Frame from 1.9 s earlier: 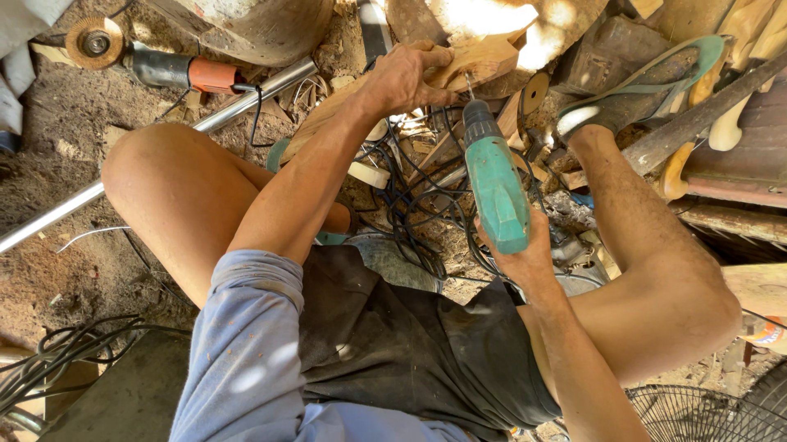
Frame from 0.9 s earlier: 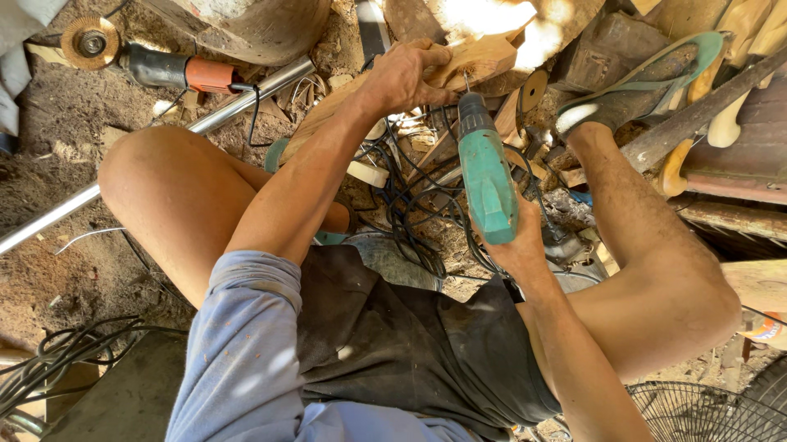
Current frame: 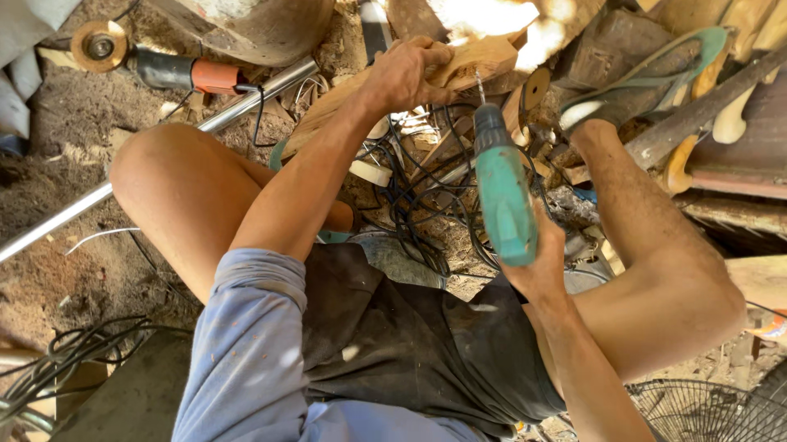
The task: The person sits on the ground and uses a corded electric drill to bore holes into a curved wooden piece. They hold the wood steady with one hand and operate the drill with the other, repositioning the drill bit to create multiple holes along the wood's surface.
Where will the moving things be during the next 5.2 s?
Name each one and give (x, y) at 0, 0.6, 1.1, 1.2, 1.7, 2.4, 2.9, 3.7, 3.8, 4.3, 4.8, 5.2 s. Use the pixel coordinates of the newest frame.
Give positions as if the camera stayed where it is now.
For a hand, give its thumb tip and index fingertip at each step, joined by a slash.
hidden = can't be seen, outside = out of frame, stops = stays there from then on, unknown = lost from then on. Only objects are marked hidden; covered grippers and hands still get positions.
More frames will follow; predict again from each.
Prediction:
teal corded electric drill: (503, 193) (507, 186) (504, 188) (504, 187) (499, 187) (490, 184) (486, 177) (486, 204) (505, 206) (517, 189) (551, 187) (522, 184)
curved carved wooden piece: (470, 61) (471, 64) (470, 65) (471, 65) (470, 66) (468, 67) (472, 63) (470, 64) (466, 63) (469, 68) (456, 41) (470, 61)
left hand: (450, 103)/(451, 67) (455, 105)/(456, 67) (455, 107)/(454, 62) (455, 108)/(453, 61) (452, 108)/(454, 63) (456, 109)/(453, 65) (456, 109)/(454, 66) (452, 109)/(453, 75) (443, 88)/(457, 52) (456, 94)/(453, 67) (413, 69)/(463, 20) (456, 96)/(452, 58)
right hand: (535, 208)/(510, 197) (488, 220)/(497, 206) (485, 220)/(491, 204) (484, 220)/(490, 206) (482, 224)/(489, 205) (498, 206)/(487, 197) (476, 216)/(483, 194) (483, 247)/(515, 192) (525, 230)/(520, 197) (493, 223)/(503, 206) (513, 212)/(528, 195) (494, 216)/(501, 201)

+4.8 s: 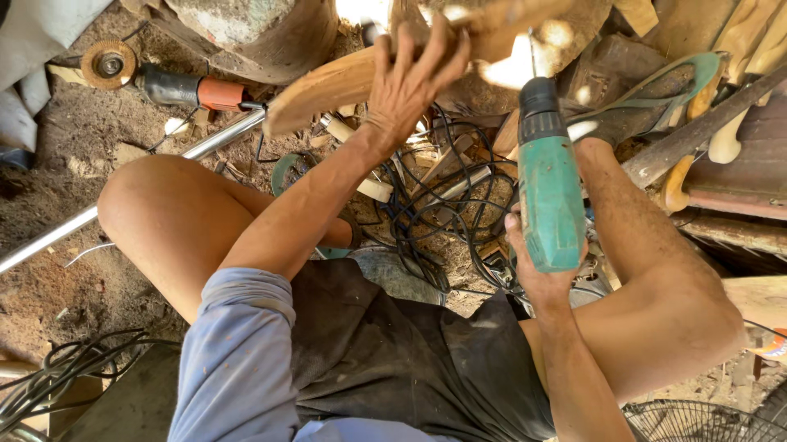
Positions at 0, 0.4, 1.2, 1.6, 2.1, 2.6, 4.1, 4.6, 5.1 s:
teal corded electric drill: (550, 190) (521, 187) (501, 189) (500, 190) (500, 189) (503, 185) (472, 179) (539, 189) (520, 190)
curved carved wooden piece: (453, 44) (467, 64) (461, 66) (461, 67) (463, 68) (462, 67) (462, 68) (423, 42) (450, 54)
left hand: (411, 73)/(459, 23) (453, 100)/(449, 61) (447, 107)/(443, 61) (447, 107)/(444, 61) (445, 109)/(447, 61) (444, 109)/(445, 60) (445, 112)/(444, 69) (404, 69)/(449, 33) (424, 84)/(434, 45)
right hand: (511, 215)/(526, 198) (493, 220)/(500, 204) (482, 221)/(491, 208) (480, 222)/(490, 205) (509, 211)/(504, 198) (505, 210)/(497, 199) (468, 219)/(494, 172) (569, 208)/(545, 195) (540, 210)/(522, 197)

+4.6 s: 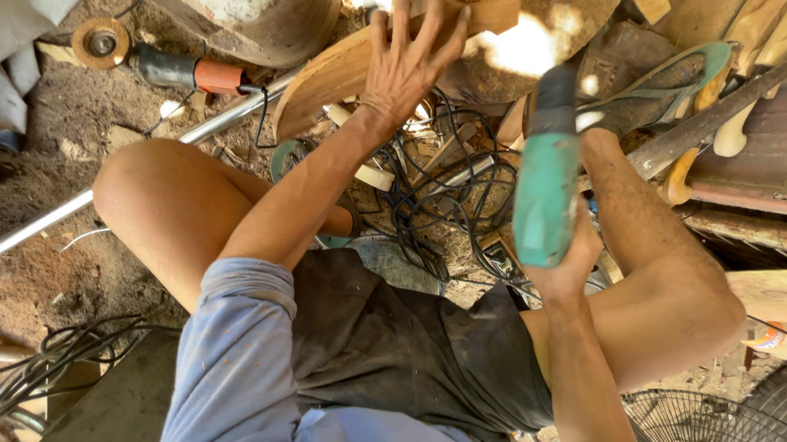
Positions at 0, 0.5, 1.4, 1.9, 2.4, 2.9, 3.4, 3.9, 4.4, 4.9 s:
teal corded electric drill: (547, 184) (528, 185) (506, 182) (502, 179) (492, 178) (489, 176) (483, 165) (474, 188) (548, 189) (509, 187)
curved carved wooden piece: (433, 27) (460, 41) (470, 50) (472, 53) (471, 52) (471, 52) (473, 52) (470, 61) (467, 32) (467, 58)
left hand: (411, 55)/(460, 18) (433, 71)/(444, 31) (450, 96)/(453, 50) (452, 97)/(453, 46) (449, 97)/(453, 48) (451, 94)/(453, 46) (452, 95)/(456, 48) (451, 103)/(451, 56) (422, 57)/(475, 36) (455, 97)/(459, 58)
right hand: (578, 204)/(554, 190) (548, 206)/(530, 192) (485, 218)/(497, 195) (485, 218)/(494, 194) (480, 214)/(489, 186) (478, 205)/(489, 177) (473, 202)/(490, 164) (485, 234)/(508, 177) (584, 205)/(562, 181) (495, 221)/(510, 195)

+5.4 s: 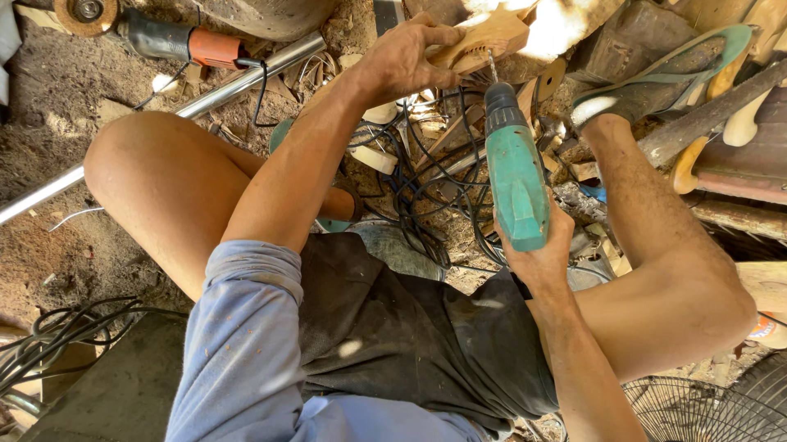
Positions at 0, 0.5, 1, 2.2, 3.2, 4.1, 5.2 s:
teal corded electric drill: (516, 177) (508, 177) (499, 173) (536, 191) (590, 175) (573, 169) (572, 174)
curved carved wooden piece: (477, 41) (476, 42) (480, 38) (500, 22) outside (623, 2) outside
left hand: (458, 89)/(460, 35) (456, 89)/(459, 35) (455, 89)/(463, 38) (484, 53)/(471, 4) (539, 79)/outside (559, 81)/outside (577, 78)/outside
right hand: (501, 211)/(513, 189) (493, 216)/(508, 189) (485, 215)/(500, 177) (520, 231)/(568, 188) (544, 197)/(573, 174) (532, 194)/(553, 173) (533, 197)/(549, 182)

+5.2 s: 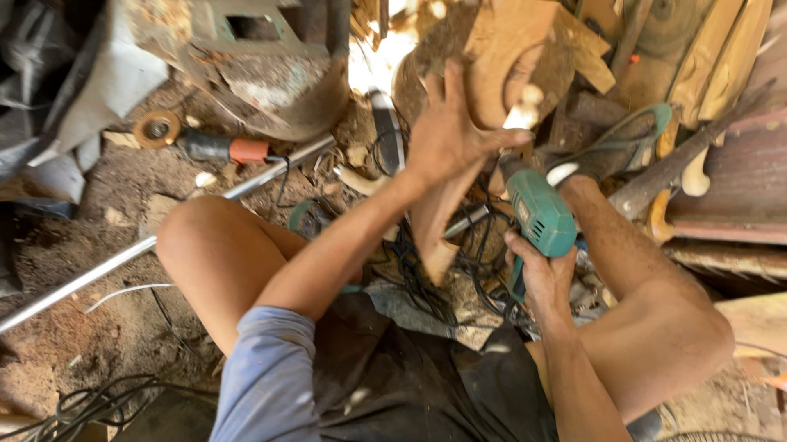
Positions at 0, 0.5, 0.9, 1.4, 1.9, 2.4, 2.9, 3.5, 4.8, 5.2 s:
teal corded electric drill: (539, 211) (499, 222) (486, 227) (486, 228) (488, 224) (478, 226) stops
curved carved wooden piece: (488, 80) (437, 129) (436, 129) (439, 129) (437, 126) (440, 126) (439, 128) (440, 128) (444, 124) (455, 124)
left hand: (520, 137)/(460, 65) (424, 155)/(412, 118) (417, 158)/(414, 117) (419, 159)/(417, 118) (417, 157)/(419, 121) (425, 157)/(417, 116) (420, 162)/(417, 119) (425, 161)/(419, 120) (426, 156)/(426, 121) (439, 157)/(435, 123)
right hand: (510, 234)/(523, 221) (480, 254)/(492, 241) (473, 259)/(485, 239) (474, 263)/(485, 238) (480, 263)/(488, 236) (472, 261)/(482, 230) stops

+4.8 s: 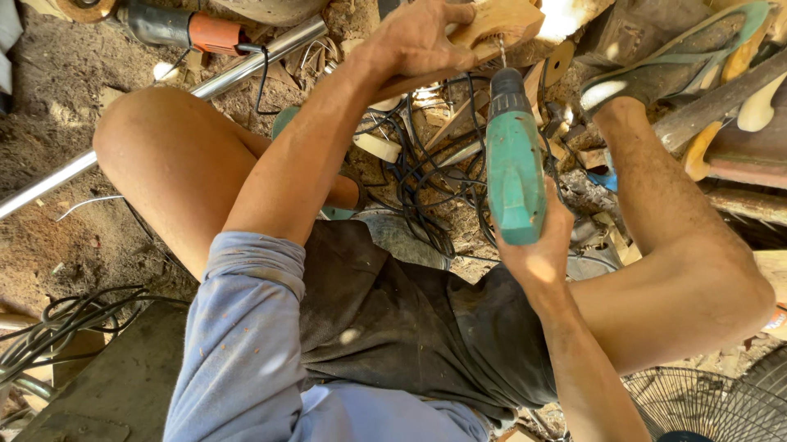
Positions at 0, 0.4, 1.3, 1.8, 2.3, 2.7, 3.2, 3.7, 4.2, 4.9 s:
teal corded electric drill: (514, 166) (512, 169) (500, 171) (512, 170) (517, 165) (527, 159) (523, 161) (520, 160) (518, 144) (531, 172)
curved carved wooden piece: (489, 22) (504, 23) (512, 31) (504, 30) (496, 27) (492, 27) (481, 26) (490, 26) (493, 26) (463, 22)
left hand: (460, 66)/(465, 16) (477, 70)/(477, 20) (492, 73)/(485, 42) (479, 74)/(482, 29) (464, 66)/(471, 26) (463, 64)/(474, 14) (463, 65)/(473, 8) (457, 65)/(469, 21) (457, 67)/(467, 13) (456, 14)/outside
right hand: (495, 208)/(515, 178) (494, 207)/(520, 172) (482, 212)/(521, 171) (491, 205)/(517, 171) (505, 207)/(528, 170) (514, 203)/(540, 163) (515, 206)/(538, 154) (505, 205)/(535, 152) (503, 186)/(527, 142) (524, 210)/(543, 170)

